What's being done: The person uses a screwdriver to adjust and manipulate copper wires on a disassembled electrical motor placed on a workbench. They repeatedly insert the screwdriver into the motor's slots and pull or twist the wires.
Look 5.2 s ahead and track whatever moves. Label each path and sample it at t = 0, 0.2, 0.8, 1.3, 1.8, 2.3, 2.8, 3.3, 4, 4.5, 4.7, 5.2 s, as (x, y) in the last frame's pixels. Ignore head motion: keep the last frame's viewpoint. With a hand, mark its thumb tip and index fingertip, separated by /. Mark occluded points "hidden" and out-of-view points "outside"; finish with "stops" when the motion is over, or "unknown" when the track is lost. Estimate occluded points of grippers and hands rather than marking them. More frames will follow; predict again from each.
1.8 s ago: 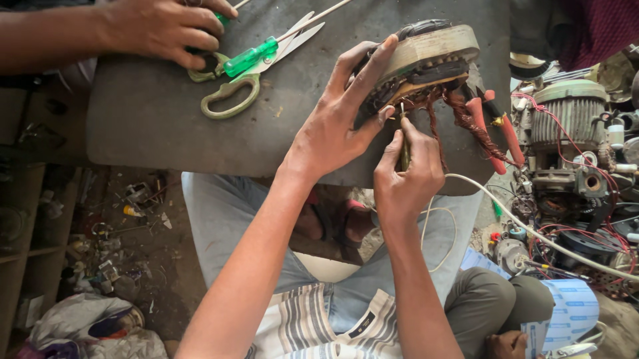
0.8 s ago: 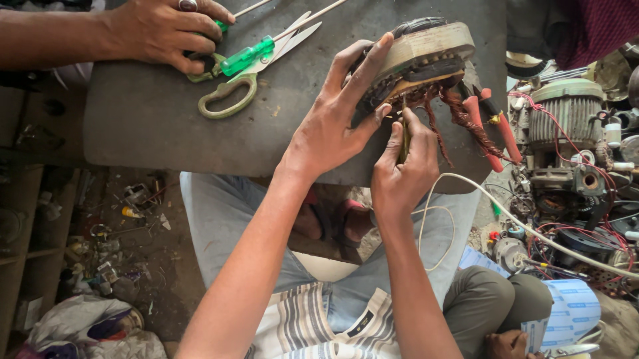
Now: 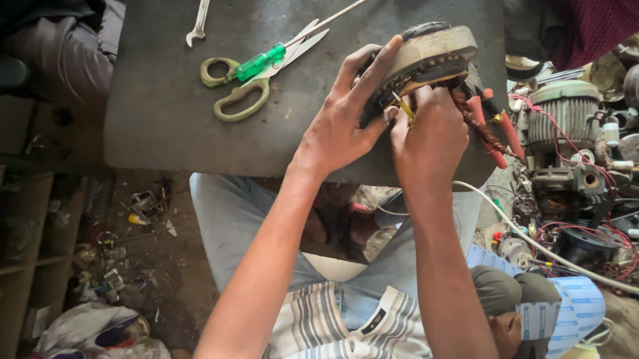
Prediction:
small yellow screwdriver: (407, 111) (406, 117) (434, 149) (472, 137) (473, 156) (442, 169) (485, 154) (455, 173) (456, 192) (433, 182) (444, 171) (458, 175)
thin twisted copper wire bundle: hidden hidden hidden (434, 116) (439, 121) (438, 127) (436, 130) (431, 129) stops
left hand: (389, 117)/(390, 47) (389, 116)/(391, 46) (388, 113)/(379, 59) (424, 113)/(439, 115) (436, 118)/(439, 115) (441, 119)/(440, 116) (430, 120)/(437, 115) (427, 120)/(436, 117) (433, 134)/(431, 116) (432, 136)/(423, 118) (429, 130)/(426, 121) (426, 130)/(429, 122)
right hand: (400, 109)/(413, 96) (401, 105)/(411, 95) (438, 131)/(435, 116) (450, 117)/(453, 112) (441, 138)/(447, 129) (446, 146)/(449, 136) (452, 140)/(444, 134) (443, 149)/(429, 143) (433, 173)/(446, 150) (423, 157)/(437, 147) (434, 147)/(439, 151) (445, 150)/(433, 150)

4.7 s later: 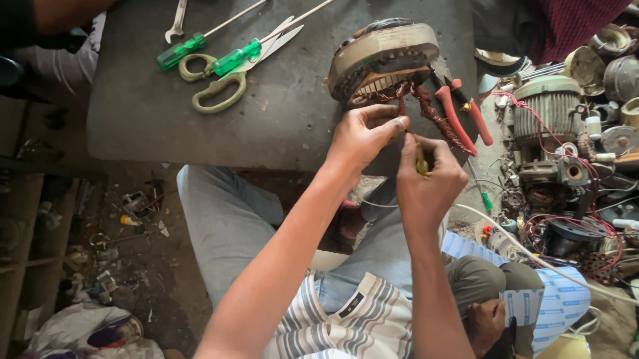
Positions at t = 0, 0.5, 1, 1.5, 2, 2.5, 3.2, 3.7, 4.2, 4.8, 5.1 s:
round motor stator with copper windings: (383, 59) (383, 59) (383, 59) (383, 59) (383, 59) (383, 59) (395, 56) stops
small yellow screwdriver: (420, 160) (435, 164) (419, 164) (429, 179) (409, 124) (398, 121) (398, 129) (399, 128) (394, 127) stops
left hand: (405, 121)/(404, 113) (403, 121)/(407, 114) (405, 120)/(405, 111) (385, 120)/(380, 97) (402, 156)/(396, 149) (357, 160)/(364, 140) (367, 103)/(360, 39) stops
right hand: (410, 137)/(415, 140) (421, 140)/(410, 140) (409, 138)/(405, 143) (408, 183)/(420, 164) (404, 128)/(413, 107) (389, 116)/(395, 109) (392, 128)/(398, 113) (395, 128)/(400, 115) (391, 128)/(396, 111) stops

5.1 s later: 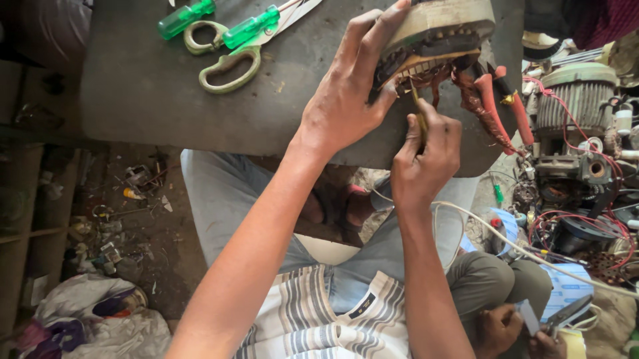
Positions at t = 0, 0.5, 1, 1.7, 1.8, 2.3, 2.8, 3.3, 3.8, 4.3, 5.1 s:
small yellow screwdriver: (419, 113) (427, 112) (416, 119) (419, 112) (426, 110) (445, 104) (426, 86) (436, 86) (438, 88) (433, 88) (427, 88)
left hand: (393, 87)/(392, 15) (391, 89)/(394, 16) (391, 88)/(394, 14) (392, 89)/(394, 14) (391, 88)/(395, 14) (391, 89)/(394, 12) (391, 90)/(398, 12) (397, 90)/(402, 4) stops
right hand: (414, 117)/(422, 101) (427, 115)/(436, 96) (414, 120)/(421, 98) (420, 113)/(428, 89) (424, 112)/(430, 88) (428, 108)/(449, 89) (413, 78)/(420, 69) (416, 89)/(425, 83) (421, 85)/(427, 83) (434, 91)/(436, 91) (422, 91)/(426, 80)

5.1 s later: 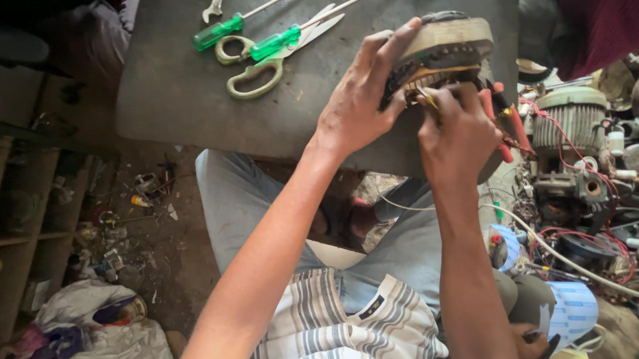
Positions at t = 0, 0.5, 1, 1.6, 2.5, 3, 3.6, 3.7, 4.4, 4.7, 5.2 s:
small yellow screwdriver: (431, 102) (457, 131) (468, 150) (467, 164) (458, 171) (446, 189) (462, 173) (464, 158) (449, 158) (443, 170) (426, 113)
left hand: (402, 99)/(409, 27) (407, 102)/(412, 30) (425, 140)/(416, 108) (442, 125)/(439, 126) (434, 131)/(435, 116) (433, 132)/(434, 114) (430, 133)/(420, 120) (428, 124)/(417, 110) (414, 111)/(415, 87) (413, 102)/(413, 91) (406, 110)/(404, 94)
right hand: (427, 104)/(430, 94) (451, 109)/(454, 97) (455, 125)/(454, 125) (442, 140)/(444, 141) (448, 142)/(444, 150) (440, 159)/(429, 162) (445, 176)/(458, 158) (454, 168)/(462, 142) (438, 164)/(450, 136) (432, 168)/(441, 143) (422, 114)/(425, 93)

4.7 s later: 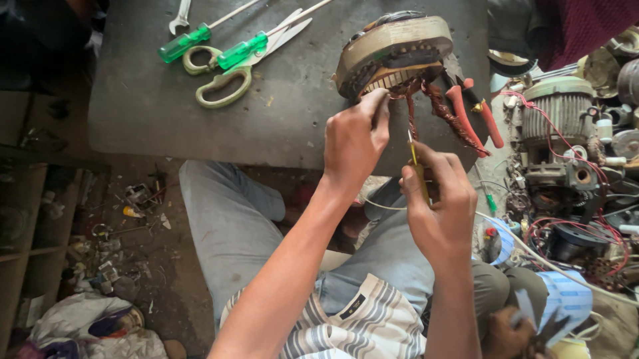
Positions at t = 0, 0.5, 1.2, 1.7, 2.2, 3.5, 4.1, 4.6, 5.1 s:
small yellow screwdriver: (417, 168) (399, 113) (406, 103) hidden hidden (404, 111) (409, 121) stops
left hand: (387, 102)/(386, 90) (381, 110)/(378, 94) (387, 107)/(385, 97) (369, 112)/(357, 48) (374, 114)/(363, 53) (377, 104)/(356, 46) (374, 106)/(354, 49) (376, 104)/(354, 47) (379, 102)/(357, 46)
right hand: (406, 166)/(414, 141) (396, 114)/(396, 92) (403, 101)/(400, 86) (409, 105)/(409, 80) (430, 103)/(430, 102) (404, 111)/(407, 99) (399, 114)/(401, 103) stops

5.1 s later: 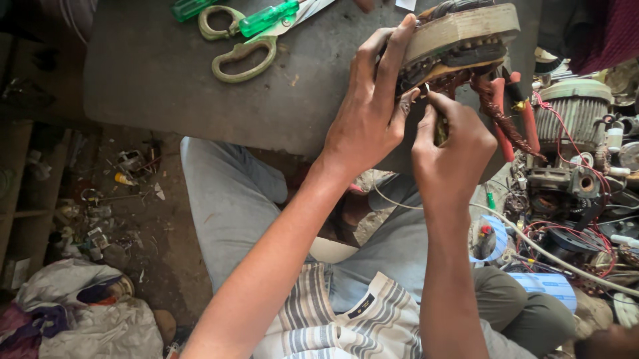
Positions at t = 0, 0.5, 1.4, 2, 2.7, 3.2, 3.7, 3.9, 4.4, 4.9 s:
round motor stator with copper windings: (456, 46) (455, 44) (455, 44) (456, 44) (453, 42) (451, 44) (440, 48) stops
small yellow screwdriver: (437, 117) (430, 122) (429, 120) (434, 112) (443, 82) (450, 100) (461, 135) (497, 130) (465, 147) (467, 153)
thin twisted copper wire bundle: hidden (450, 99) (450, 99) (450, 99) (450, 99) (450, 99) (450, 99) (449, 110) (445, 120) (451, 113)
left hand: (410, 93)/(402, 27) (408, 93)/(399, 28) (408, 93)/(399, 27) (405, 96)/(398, 27) (408, 92)/(399, 25) (408, 91)/(400, 20) (406, 112)/(394, 70) (433, 129)/(432, 109) (444, 117)/(452, 105) (457, 114)/(463, 111)
right hand: (429, 107)/(434, 91) (424, 118)/(428, 98) (428, 113)/(434, 97) (430, 110)/(436, 94) (425, 79)/(437, 75) (436, 95)/(443, 91) (457, 116)/(461, 117) (467, 107)/(462, 106) (465, 116)/(452, 118) (468, 121)/(456, 120)

